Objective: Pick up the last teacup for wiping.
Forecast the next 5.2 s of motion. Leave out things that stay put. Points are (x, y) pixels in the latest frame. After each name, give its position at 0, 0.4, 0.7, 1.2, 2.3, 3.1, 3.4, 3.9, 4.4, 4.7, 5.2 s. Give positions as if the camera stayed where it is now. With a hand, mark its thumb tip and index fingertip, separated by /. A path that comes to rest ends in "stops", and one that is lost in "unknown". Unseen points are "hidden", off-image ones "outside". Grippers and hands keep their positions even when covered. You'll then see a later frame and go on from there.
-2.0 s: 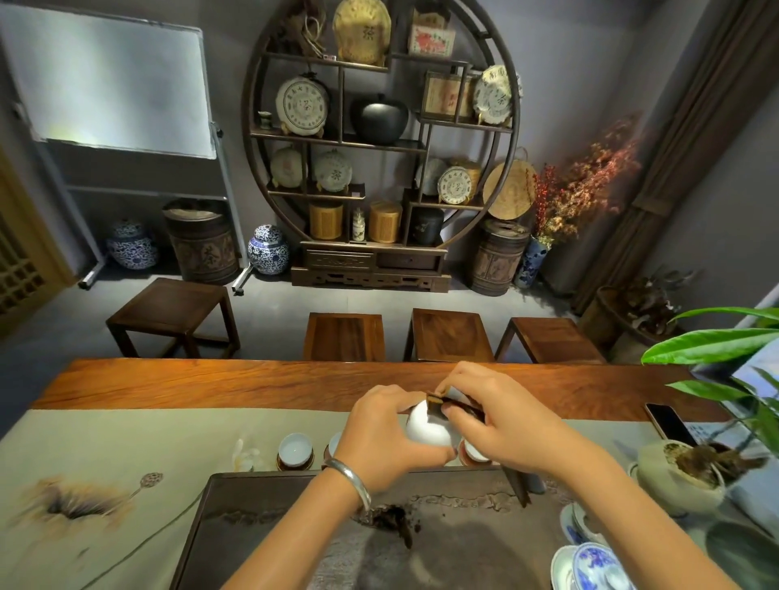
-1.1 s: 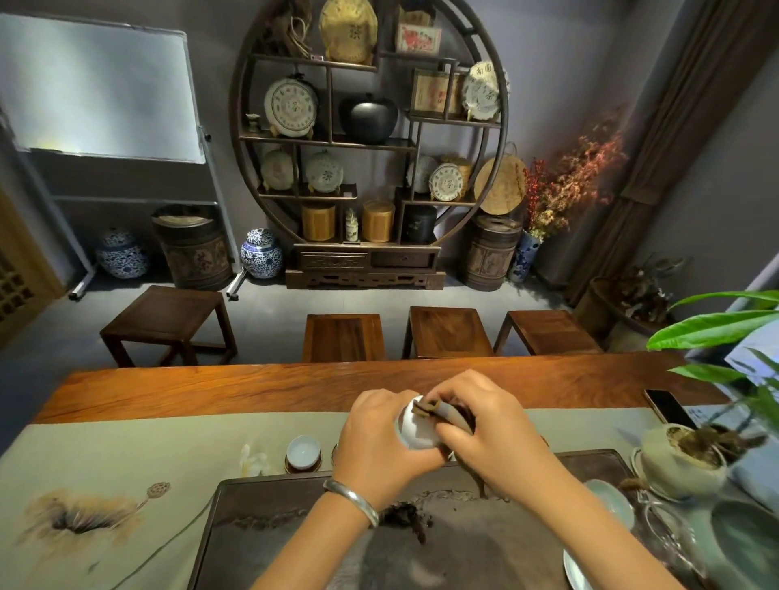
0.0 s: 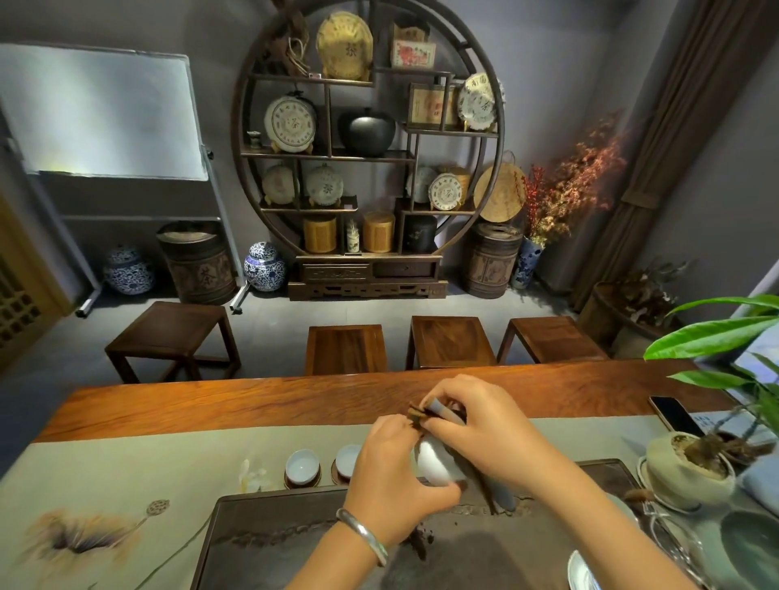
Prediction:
small white teacup: (438, 460) (434, 459) (431, 456) (434, 476) (440, 459) (414, 466) (412, 468) (423, 483) (425, 500) (425, 500) (375, 439)
brown and grey tea towel: (469, 453) (474, 476) (481, 507) (445, 439) (477, 474) (442, 484) (443, 496) (469, 469) (470, 491) (457, 477) (441, 549)
left hand: (460, 479)/(443, 441) (457, 484)/(445, 430) (464, 482)/(435, 438) (463, 498)/(441, 475) (465, 493)/(449, 433) (438, 494)/(434, 451) (436, 507)/(433, 454) (443, 515)/(437, 451) (445, 532)/(439, 474) (447, 529)/(440, 487) (402, 465)/(378, 416)
right hand: (420, 414)/(415, 406) (436, 413)/(465, 431) (459, 449)/(494, 463) (424, 436)/(419, 432) (454, 421)/(444, 418) (428, 486)/(410, 466) (429, 501)/(408, 477) (448, 470)/(431, 453) (456, 495)/(441, 482) (437, 474)/(423, 462) (419, 506)/(414, 500)

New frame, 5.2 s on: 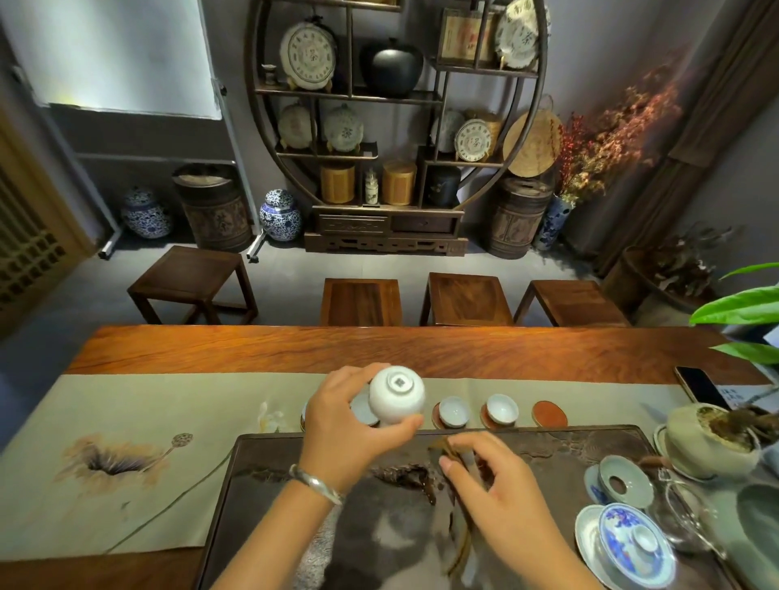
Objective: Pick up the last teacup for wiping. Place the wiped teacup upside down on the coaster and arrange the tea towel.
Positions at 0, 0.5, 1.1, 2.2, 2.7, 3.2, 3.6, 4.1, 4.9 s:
small white teacup: (397, 394) (403, 433) (427, 449) (549, 432) (555, 400) (555, 405) stops
brown and grey tea towel: (460, 505) (450, 472) (526, 525) (674, 509) (672, 451) (633, 441) (630, 443) (629, 431) (487, 454)
left hand: (423, 421)/(400, 371) (429, 460)/(410, 405) (444, 479)/(429, 428) (564, 457)/(550, 416) (569, 414)/(549, 381) (559, 419)/(553, 392) (553, 426)/(553, 398) (581, 400)/(578, 386) (472, 445)/(494, 434)
right hand: (439, 462)/(434, 456) (432, 441)/(426, 429) (505, 485)/(505, 476) (640, 482)/(648, 470) (647, 435)/(649, 420) (618, 432)/(619, 412) (616, 431)/(616, 414) (610, 411)/(616, 396) (502, 456)/(510, 451)

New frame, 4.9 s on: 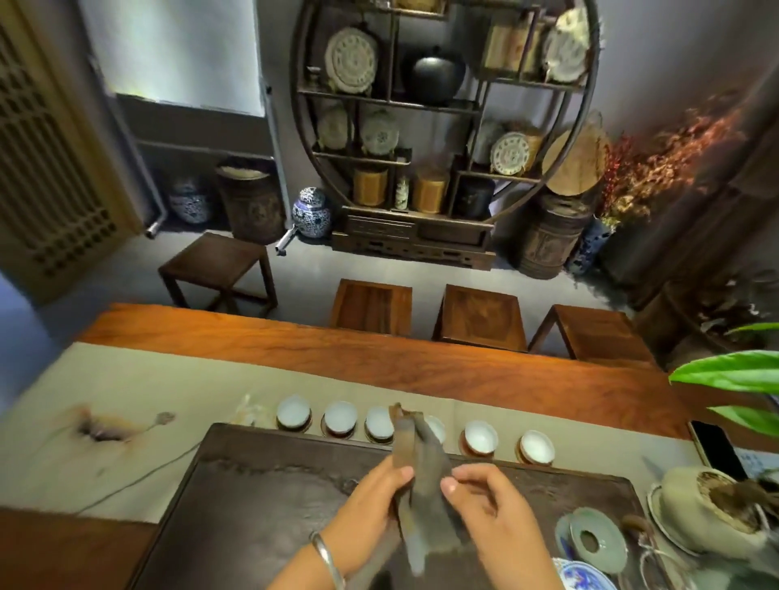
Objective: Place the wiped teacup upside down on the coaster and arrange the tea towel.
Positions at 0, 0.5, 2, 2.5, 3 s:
brown and grey tea towel: (421, 487) (371, 493) (232, 476) (235, 485) (230, 484)
left hand: (410, 474)/(436, 466) (369, 478)/(368, 459) (214, 449)/(201, 468) (217, 456)/(193, 470) (215, 437)/(207, 439)
right hand: (438, 491)/(448, 487) (403, 493)/(400, 489) (259, 461)/(272, 471) (266, 471)/(291, 481) (293, 478)/(295, 484)

